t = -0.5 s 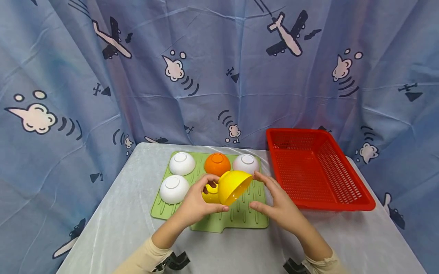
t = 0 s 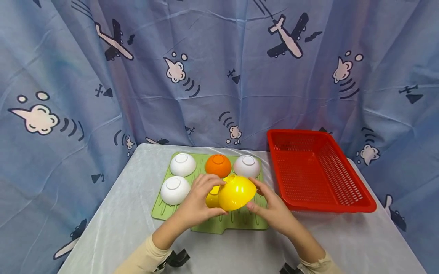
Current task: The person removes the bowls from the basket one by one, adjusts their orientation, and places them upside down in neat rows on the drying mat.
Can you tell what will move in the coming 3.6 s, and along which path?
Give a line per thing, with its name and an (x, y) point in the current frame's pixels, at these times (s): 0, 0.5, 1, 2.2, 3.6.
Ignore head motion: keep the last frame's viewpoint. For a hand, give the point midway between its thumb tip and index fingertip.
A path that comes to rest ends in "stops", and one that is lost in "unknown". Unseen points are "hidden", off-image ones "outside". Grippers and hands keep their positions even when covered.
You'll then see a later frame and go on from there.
yellow plastic bowl: (237, 193) (237, 193) (238, 190) (245, 193) (249, 196)
left hand: (234, 200) (231, 196) (231, 193) (240, 190) (247, 192)
right hand: (254, 191) (254, 191) (256, 191) (259, 196) (263, 200)

